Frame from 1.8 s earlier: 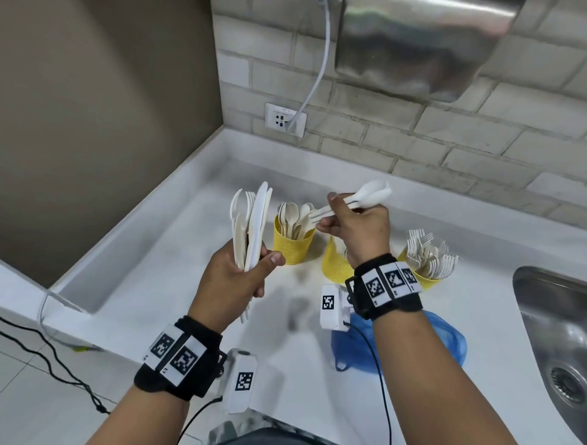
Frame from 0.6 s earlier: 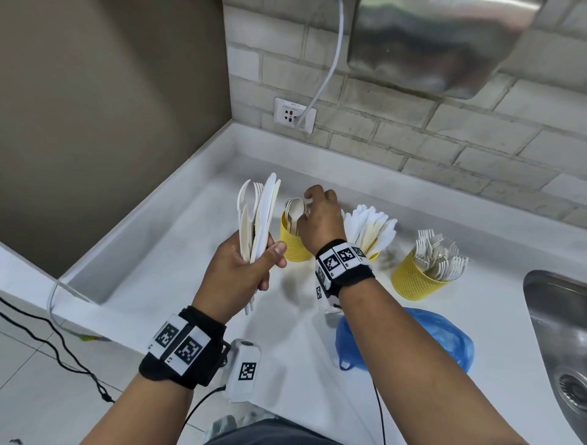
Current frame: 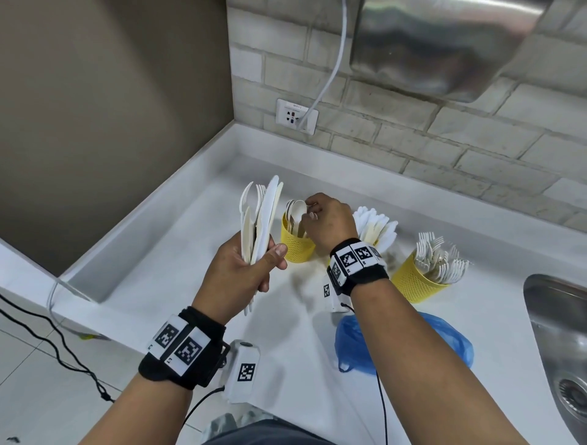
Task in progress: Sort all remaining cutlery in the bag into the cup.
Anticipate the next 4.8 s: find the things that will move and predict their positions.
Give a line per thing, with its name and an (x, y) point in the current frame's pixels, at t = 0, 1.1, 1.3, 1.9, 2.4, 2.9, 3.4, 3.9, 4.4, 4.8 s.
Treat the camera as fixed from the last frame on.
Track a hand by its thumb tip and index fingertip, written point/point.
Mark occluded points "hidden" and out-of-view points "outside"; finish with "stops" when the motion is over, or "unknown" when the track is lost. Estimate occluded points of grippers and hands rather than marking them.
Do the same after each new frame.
bunch of white plastic knives: (265, 223) (269, 222) (268, 222) (271, 223) (268, 224) (275, 227) (268, 227) (310, 260) (322, 266) (355, 261)
bunch of white plastic forks: (249, 229) (253, 228) (251, 229) (255, 229) (252, 230) (260, 233) (254, 233) (289, 267) (295, 276) (327, 272)
left hand: (280, 245)/(269, 254) (284, 243)/(272, 252) (283, 244)/(271, 253) (286, 245)/(274, 254) (283, 244)/(273, 254) (290, 247)/(279, 256) (286, 246)/(278, 257) (320, 284)/(312, 289) (325, 279)/(330, 290) (359, 277)/(365, 278)
right hand: (309, 216)/(305, 204) (307, 214)/(303, 226) (302, 216)/(298, 223) (302, 212)/(302, 220) (327, 208)/(324, 201) (308, 242)/(306, 245) (319, 244)/(313, 244) (323, 247)/(329, 246) (341, 256)/(348, 259) (383, 252)/(380, 267)

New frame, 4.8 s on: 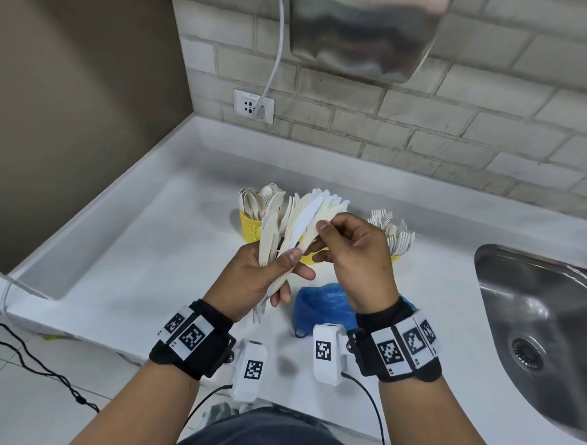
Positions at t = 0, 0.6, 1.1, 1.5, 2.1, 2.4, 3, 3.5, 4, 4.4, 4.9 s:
bunch of white plastic knives: (297, 234) (358, 247) (452, 233) (418, 228) (412, 225) (416, 226) (415, 222) (485, 207) (426, 223) (451, 223) (426, 225)
bunch of white plastic forks: (270, 246) (320, 252) (333, 248) (346, 242) (350, 241) (353, 238) (353, 239) (356, 240) (362, 241) (363, 241) (367, 235)
left hand: (297, 248)/(307, 249) (350, 254)/(355, 252) (364, 248)/(361, 256) (377, 245)/(373, 252) (381, 247)/(378, 249) (378, 233)/(389, 245) (376, 233)/(384, 246) (380, 234)/(389, 247) (386, 236)/(397, 247) (389, 237)/(388, 264) (394, 236)/(401, 233)
right hand: (323, 225)/(322, 239) (366, 233)/(361, 242) (464, 220)/(462, 219) (396, 214)/(395, 220) (383, 216)/(390, 236) (391, 215)/(390, 230) (407, 213)/(397, 224) (464, 194)/(456, 200) (398, 217)/(403, 229) (440, 207)/(424, 209) (391, 227)/(393, 232)

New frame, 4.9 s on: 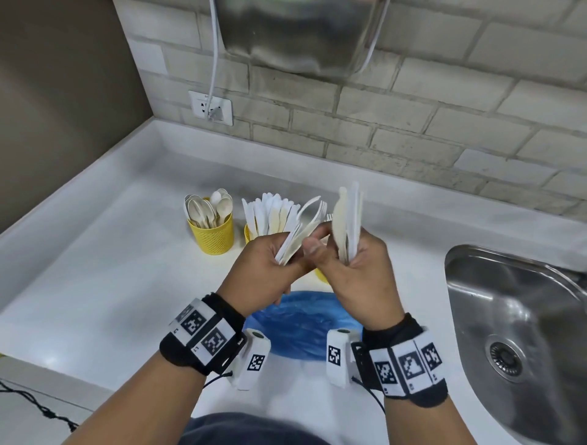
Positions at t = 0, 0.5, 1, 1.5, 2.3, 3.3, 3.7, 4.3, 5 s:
bunch of white plastic knives: (348, 234) (338, 235) (385, 226) (418, 225) (327, 216) (368, 226) (364, 226) (362, 227) (395, 220)
bunch of white plastic forks: (290, 246) (291, 243) (280, 247) (280, 242) (292, 226) (289, 217) (293, 219) (295, 221) (306, 219)
left hand: (319, 245)/(327, 242) (314, 253)/(318, 252) (299, 234)/(308, 255) (293, 223)/(310, 255) (302, 231)/(290, 228) (302, 223)/(301, 243) (304, 228)/(307, 239) (299, 228)/(312, 244) (297, 224)/(306, 245)
right hand: (308, 237)/(316, 242) (299, 239)/(316, 262) (367, 211)/(352, 222) (404, 195)/(398, 210) (299, 225)/(309, 243) (333, 218)/(339, 223) (330, 218)/(340, 233) (348, 214)/(337, 222) (370, 198)/(362, 210)

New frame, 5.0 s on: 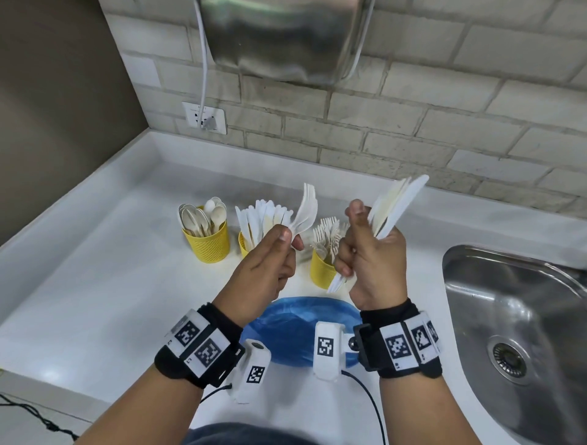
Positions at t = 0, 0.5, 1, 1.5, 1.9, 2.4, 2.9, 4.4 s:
bunch of white plastic knives: (382, 223) (336, 223) (306, 218) (283, 226) (263, 215) (285, 220) (258, 212) (244, 201)
bunch of white plastic forks: (295, 225) (306, 232) (269, 264) (309, 237) (279, 212) (317, 230) (316, 270) (364, 234)
left hand: (286, 230)/(297, 251) (306, 244)/(297, 262) (270, 218)/(303, 231) (307, 240)/(301, 267) (290, 214)/(288, 232) (308, 239)/(309, 251) (279, 202)/(273, 175) (257, 204)/(257, 202)
right hand: (356, 202)/(351, 214) (304, 210)/(304, 216) (279, 214)/(279, 236) (284, 278)/(279, 275) (277, 287)/(265, 261) (325, 204)/(301, 208) (301, 237)/(286, 267) (354, 213)/(353, 228)

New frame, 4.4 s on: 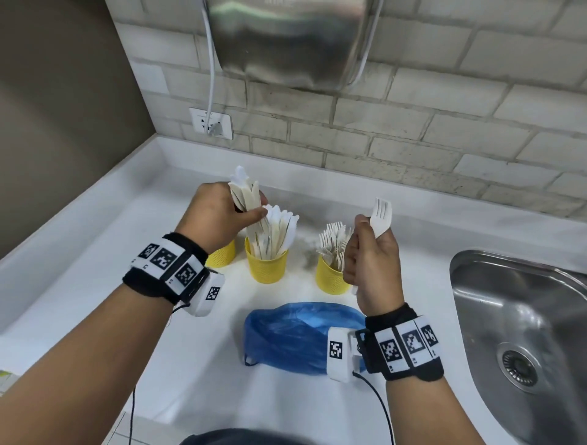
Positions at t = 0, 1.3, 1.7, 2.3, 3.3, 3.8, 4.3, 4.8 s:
bunch of white plastic forks: (371, 240) (372, 241) (390, 253) (379, 247) (366, 251) (393, 240) (362, 249) hidden
left hand: (264, 209)/(264, 208) (301, 217)/(293, 210) (286, 235)/(279, 227) (267, 255)/(268, 256) (340, 267)/(333, 275) (330, 267)/(333, 263) (316, 277)/(329, 260) (315, 282)/(329, 262)
right hand: (361, 218)/(360, 234) (356, 229)/(346, 254) (394, 229)/(367, 251) (381, 225)/(366, 251) (385, 220)/(387, 225) (418, 220)/(409, 226) (376, 228)/(372, 235) (345, 253)/(350, 228)

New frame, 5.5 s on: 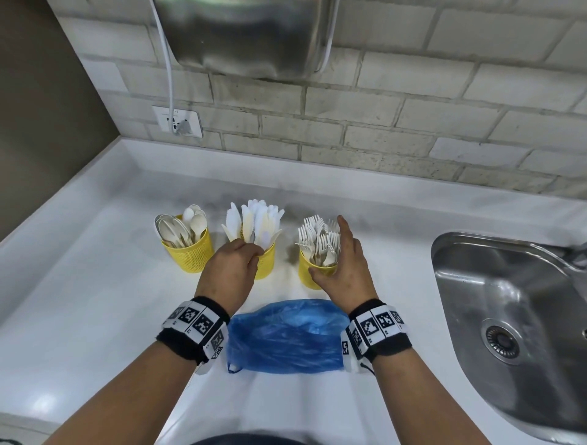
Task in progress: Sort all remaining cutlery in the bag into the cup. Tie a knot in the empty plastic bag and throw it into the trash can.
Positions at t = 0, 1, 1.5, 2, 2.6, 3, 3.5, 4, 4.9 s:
blue plastic bag: (290, 337) (290, 344) (296, 334) (298, 335) (289, 354) (261, 358) (145, 444) outside outside
left hand: (252, 259)/(260, 252) (266, 333)/(259, 320) (288, 321)/(282, 312) (266, 315)/(270, 309) (250, 300)/(264, 288) (247, 302)/(260, 299) (179, 301)/(195, 298) (168, 355)/(169, 318) (146, 353)/(158, 355)
right hand: (310, 268)/(342, 218) (328, 275)/(346, 238) (298, 338)/(299, 287) (306, 322)/(309, 291) (310, 312)/(301, 303) (262, 336)/(275, 279) (177, 352)/(206, 317) (218, 314)/(210, 344) (139, 367)/(146, 290)

